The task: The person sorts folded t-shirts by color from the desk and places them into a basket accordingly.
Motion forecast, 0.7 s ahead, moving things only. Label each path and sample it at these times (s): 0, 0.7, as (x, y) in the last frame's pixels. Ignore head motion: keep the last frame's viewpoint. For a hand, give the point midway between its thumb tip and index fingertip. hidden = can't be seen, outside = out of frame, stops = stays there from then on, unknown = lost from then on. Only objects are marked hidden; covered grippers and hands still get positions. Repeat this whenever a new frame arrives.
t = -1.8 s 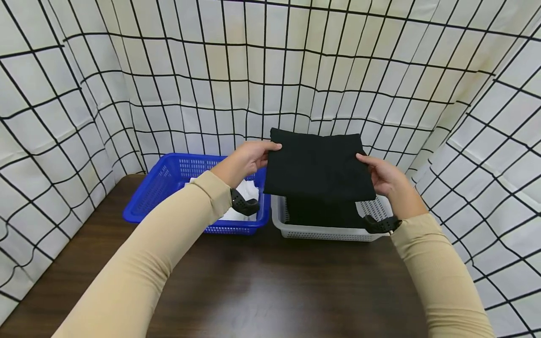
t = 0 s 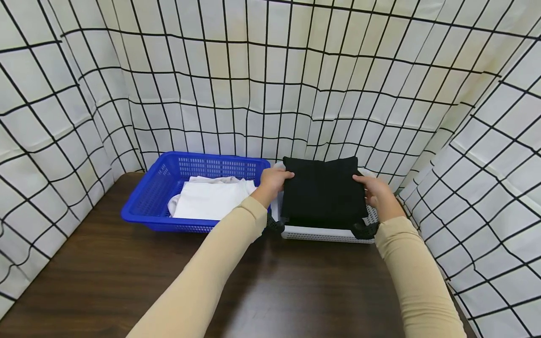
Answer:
left hand: (281, 172) (285, 184)

